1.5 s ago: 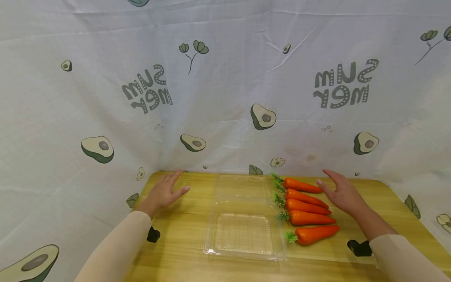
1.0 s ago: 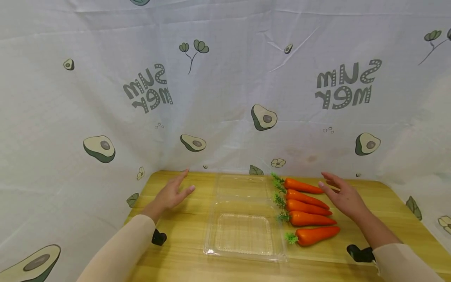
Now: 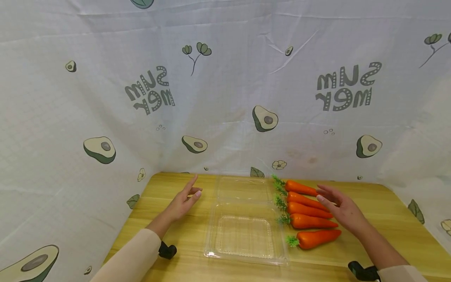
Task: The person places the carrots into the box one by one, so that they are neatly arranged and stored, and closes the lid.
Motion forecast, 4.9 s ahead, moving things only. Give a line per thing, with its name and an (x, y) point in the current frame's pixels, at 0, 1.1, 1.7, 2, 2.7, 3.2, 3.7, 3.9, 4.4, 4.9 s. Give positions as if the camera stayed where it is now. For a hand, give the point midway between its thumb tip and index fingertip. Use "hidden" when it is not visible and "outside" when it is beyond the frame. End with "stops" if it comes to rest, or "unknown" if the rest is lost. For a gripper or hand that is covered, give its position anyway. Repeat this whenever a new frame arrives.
orange carrot with green top: (315, 238) (315, 238) (315, 238) (313, 239) (313, 239) (315, 236) (316, 224) (313, 220) (306, 217) (294, 216)
left hand: (206, 185) (215, 195) (225, 196) (228, 199) stops
right hand: (328, 193) (318, 214) (316, 234) (315, 239) (314, 242) (317, 238) (321, 224) (318, 220) (309, 218) (297, 217)

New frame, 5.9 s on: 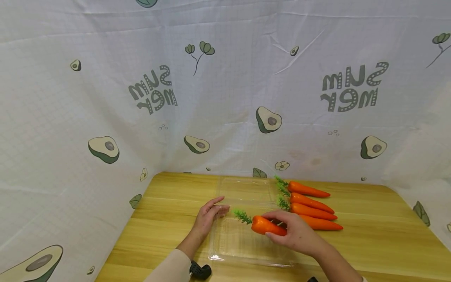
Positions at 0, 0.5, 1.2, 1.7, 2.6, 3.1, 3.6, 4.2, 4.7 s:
orange carrot with green top: (269, 228) (256, 235) (246, 245) (244, 248) (249, 252) stops
right hand: (271, 229) (259, 237) (246, 248) (245, 251) (253, 241) (269, 226) (286, 217) (305, 214) (317, 216)

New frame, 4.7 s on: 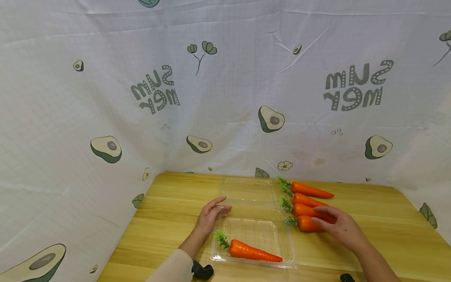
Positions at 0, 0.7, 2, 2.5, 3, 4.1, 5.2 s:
orange carrot with green top: (311, 224) (315, 223) (324, 213) (314, 207) (297, 209) (269, 218) (250, 228)
right hand: (320, 217) (321, 223) (333, 215) (323, 210) (305, 212) (275, 222) (255, 233)

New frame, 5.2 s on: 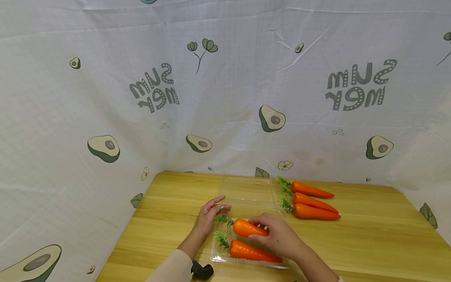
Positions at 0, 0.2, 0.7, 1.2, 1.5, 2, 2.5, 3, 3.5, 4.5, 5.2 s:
orange carrot with green top: (314, 212) (314, 212) (314, 212) (314, 212) (314, 212) (314, 212) (314, 212) (314, 212) (311, 216) (311, 212) (306, 208)
right hand: (255, 234) (255, 235) (254, 242) (255, 240) (258, 235) (276, 217) (301, 209) (315, 208) (320, 211) (322, 216) (316, 209)

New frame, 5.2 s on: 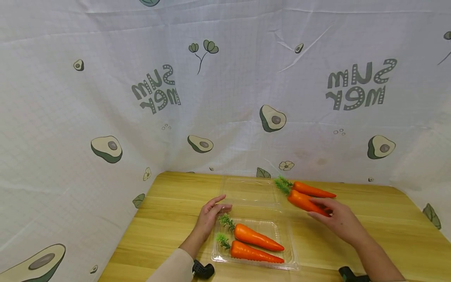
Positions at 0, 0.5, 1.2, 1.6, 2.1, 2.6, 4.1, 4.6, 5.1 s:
orange carrot with green top: (307, 204) (295, 205) (276, 209) (267, 211) (256, 219) (253, 222) (257, 226) stops
right hand: (318, 209) (306, 210) (288, 215) (278, 218) (266, 225) (262, 227) (272, 216) (303, 200) (319, 198)

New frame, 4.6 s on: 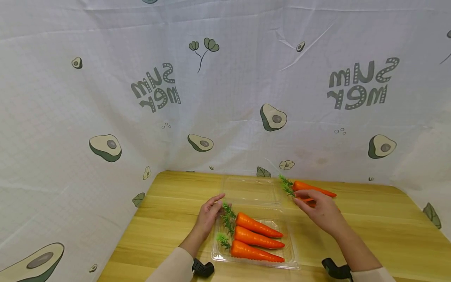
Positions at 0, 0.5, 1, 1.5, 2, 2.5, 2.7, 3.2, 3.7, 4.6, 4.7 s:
orange carrot with green top: (307, 201) (307, 201) (307, 201) (314, 201) (314, 201) (314, 196) (313, 194) (309, 194) (299, 194) (282, 207) (280, 208)
right hand: (304, 199) (320, 197) (328, 199) (330, 205) (331, 207) (332, 202) (330, 201) (323, 202) (315, 203) (299, 217) (298, 220)

